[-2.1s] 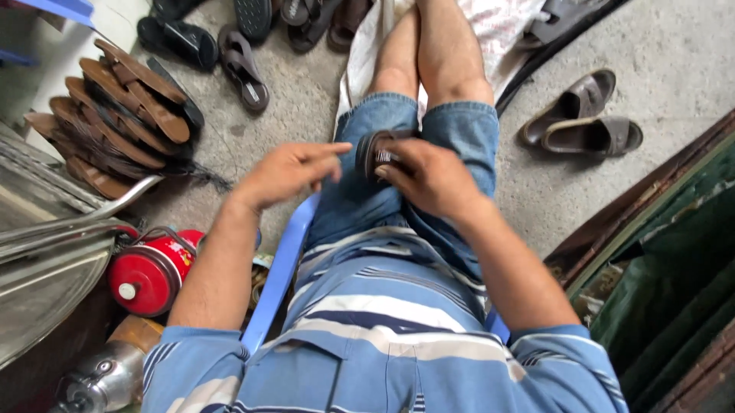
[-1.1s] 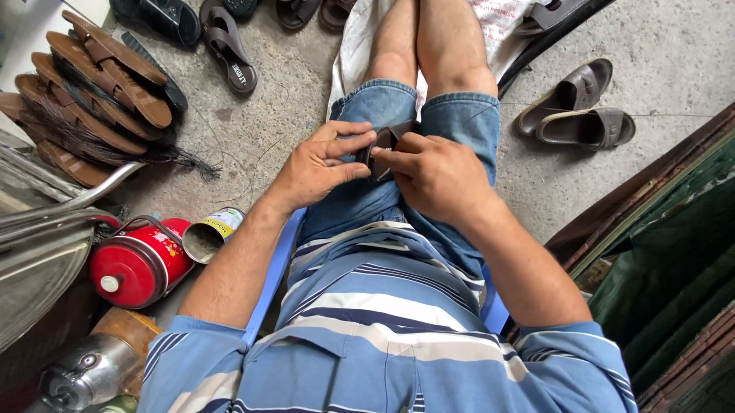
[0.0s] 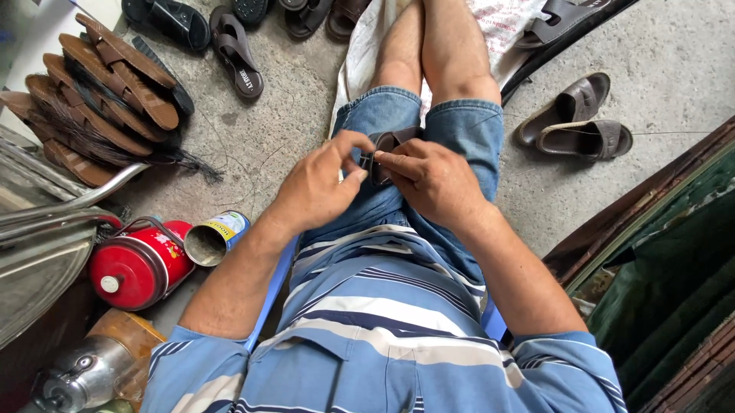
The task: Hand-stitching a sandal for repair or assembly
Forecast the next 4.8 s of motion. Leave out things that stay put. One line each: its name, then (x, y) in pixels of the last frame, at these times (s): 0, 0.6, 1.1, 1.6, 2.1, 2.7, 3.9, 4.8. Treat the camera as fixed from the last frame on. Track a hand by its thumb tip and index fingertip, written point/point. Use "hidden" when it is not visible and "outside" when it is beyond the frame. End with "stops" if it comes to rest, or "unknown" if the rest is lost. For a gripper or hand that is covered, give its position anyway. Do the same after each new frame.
dark brown leather slide sandal: (389, 151) (403, 153) (394, 157) (394, 149) (400, 154) (394, 156) (448, 159) (394, 159)
metal stitching awl: (373, 158) (434, 167) (413, 166) (393, 165) hidden hidden hidden hidden
thin dark stitching thread: (366, 162) (416, 156) (382, 158) (380, 167) (476, 160) (350, 160) hidden (451, 188)
left hand: (361, 179)/(368, 146) (391, 156)/(393, 149) (380, 163)/(381, 155) (373, 181)/(379, 172) (363, 179)/(369, 167) (297, 179)/(328, 187) (421, 215)/(408, 161) (363, 199)/(358, 154)
right hand: (388, 170)/(374, 158) (424, 186)/(419, 128) (381, 178)/(382, 143) (388, 174)/(395, 164) (699, 132)/(680, 146) (393, 149)/(391, 140) (432, 214)/(429, 203) (379, 218)/(376, 208)

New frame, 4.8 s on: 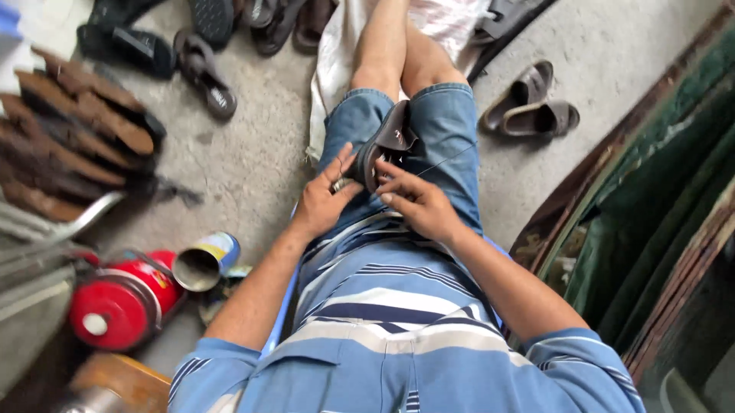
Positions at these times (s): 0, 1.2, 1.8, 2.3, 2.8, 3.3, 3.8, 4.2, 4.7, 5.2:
dark brown leather slide sandal: (386, 143) (381, 132) (383, 132) (380, 131) (382, 131) (385, 138) (393, 129) (393, 134) stops
metal stitching awl: hidden hidden hidden (365, 163) (370, 166) (391, 164) (413, 162) (389, 175) (391, 166) (393, 156)
thin dark stitching thread: (442, 162) hidden hidden hidden (365, 168) (380, 165) (395, 161) (421, 151) (448, 141) (403, 78)
left hand: (361, 186)/(351, 144) (367, 177)/(359, 142) (367, 175)/(362, 146) (352, 173)/(343, 156) (353, 176)/(355, 166) (356, 179)/(374, 152) (386, 169)/(389, 163) (378, 191)/(383, 186) (372, 190)/(371, 177) (357, 205)/(373, 208)
right hand: (381, 199)/(377, 191) (392, 160)/(371, 156) (396, 164)/(372, 159) (385, 165)/(373, 163) (385, 170)/(375, 168) (420, 170)/(388, 153) (407, 180)/(391, 152) (392, 184)/(398, 177) (604, 82)/(594, 71) (389, 161)/(383, 157)

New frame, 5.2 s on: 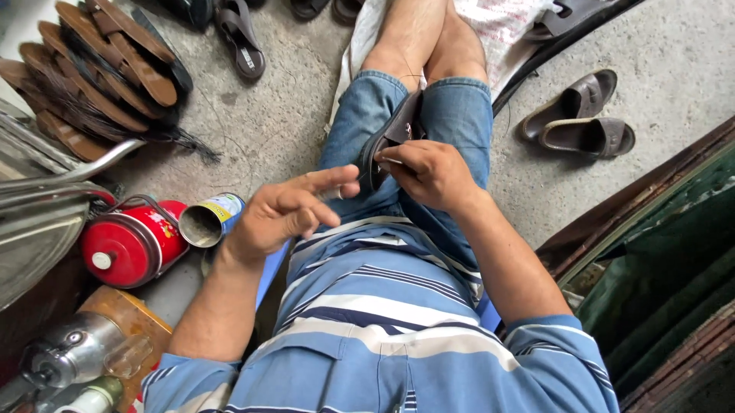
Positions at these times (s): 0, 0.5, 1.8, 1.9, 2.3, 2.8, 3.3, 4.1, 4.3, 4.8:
metal stitching awl: (390, 161) (399, 172) hidden hidden (370, 167) (370, 170) (408, 157) hidden hidden hidden
thin dark stitching thread: (409, 78) (401, 50) (400, 51) (399, 47) (400, 44) (397, 43) (406, 45) (410, 47) (430, 99) (457, 171)
left hand: (329, 211)/(347, 216) (335, 177)/(349, 160) (373, 180)/(375, 143) (374, 181)/(375, 143) (338, 196)/(342, 188) (360, 189)/(360, 157) (390, 181)/(391, 167) (374, 194)/(378, 188) (372, 192)/(374, 187) (352, 187)/(355, 162)
right hand: (385, 164)/(379, 160) (392, 178)/(389, 165) (396, 177)/(378, 170) (390, 174)/(374, 168) (394, 172)/(379, 167) (388, 180)/(374, 170) (442, 175)/(413, 154) (404, 186)/(402, 181) (665, 95)/(655, 92) (725, 116)/(723, 119)

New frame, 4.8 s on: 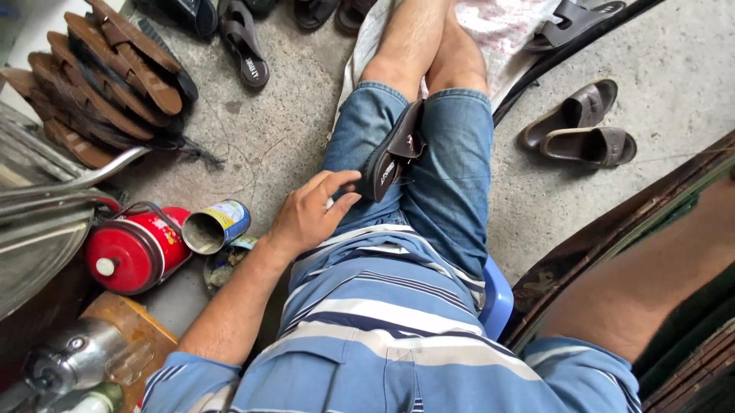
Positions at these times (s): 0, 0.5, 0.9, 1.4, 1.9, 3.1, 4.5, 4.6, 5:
metal stitching awl: hidden hidden hidden (409, 169) hidden hidden hidden hidden (390, 203)
left hand: (354, 195)/(357, 171) (344, 208)/(354, 209) (363, 204)/(360, 168) (309, 153)/(310, 148) (377, 192)/(382, 155) (339, 221)/(342, 214) (381, 207)/(388, 199) (380, 204)/(384, 199) (375, 219)/(380, 214)
right hand: (727, 127)/(725, 129) (392, 169)/(388, 165) (385, 164)/(381, 160) (413, 187)/(403, 165) (409, 183)/(383, 169) (391, 203)/(379, 197) (425, 218)/(405, 187) (396, 216)/(386, 181) (390, 210)/(394, 203)

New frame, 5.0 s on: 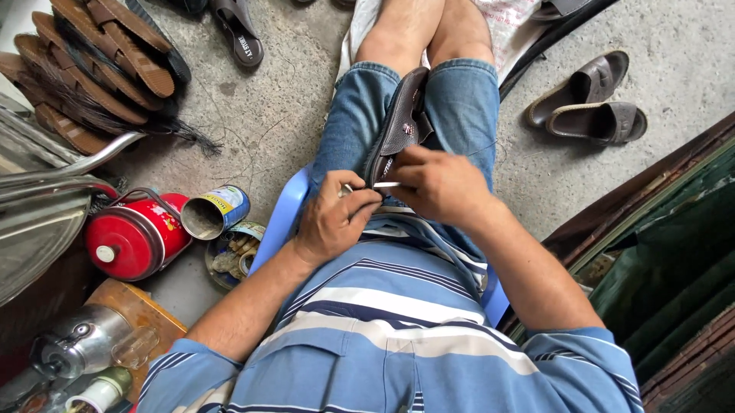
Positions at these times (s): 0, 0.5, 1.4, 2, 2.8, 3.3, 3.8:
metal stitching awl: (389, 185) (388, 179) (386, 170) (390, 177) hidden hidden (368, 182)
thin dark stitching thread: hidden hidden (334, 167) hidden hidden hidden (360, 189)
left hand: (374, 201)/(379, 196) (363, 206)/(368, 200) (343, 207)/(348, 173) (294, 141)/(296, 154) (370, 193)/(377, 153) (368, 195)/(366, 152) (348, 200)/(354, 194)

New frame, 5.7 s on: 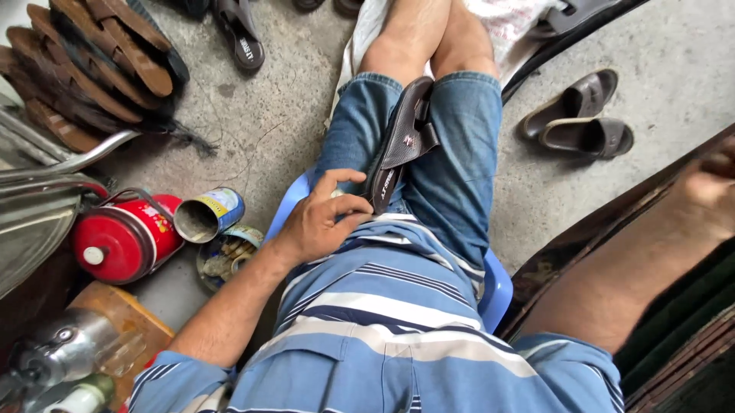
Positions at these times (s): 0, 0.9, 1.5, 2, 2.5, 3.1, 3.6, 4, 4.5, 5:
metal stitching awl: hidden hidden (390, 188) hidden hidden hidden hidden (419, 186) hidden hidden
left hand: (363, 216)/(366, 211) (326, 206)/(349, 176) (300, 150)/(292, 148) (372, 203)/(379, 161) (379, 202)/(381, 160) (363, 203)/(371, 194) (359, 194)/(383, 182) (390, 191)/(396, 183) (375, 208)/(381, 205) (352, 201)/(365, 186)
right hand: outside (384, 183)/(383, 178) (405, 196)/(388, 183) (408, 194)/(380, 183) (394, 196)/(381, 189) (396, 203)/(381, 190) (441, 205)/(409, 175) (416, 211)/(406, 160) (404, 210)/(411, 204) (455, 184)/(453, 154)

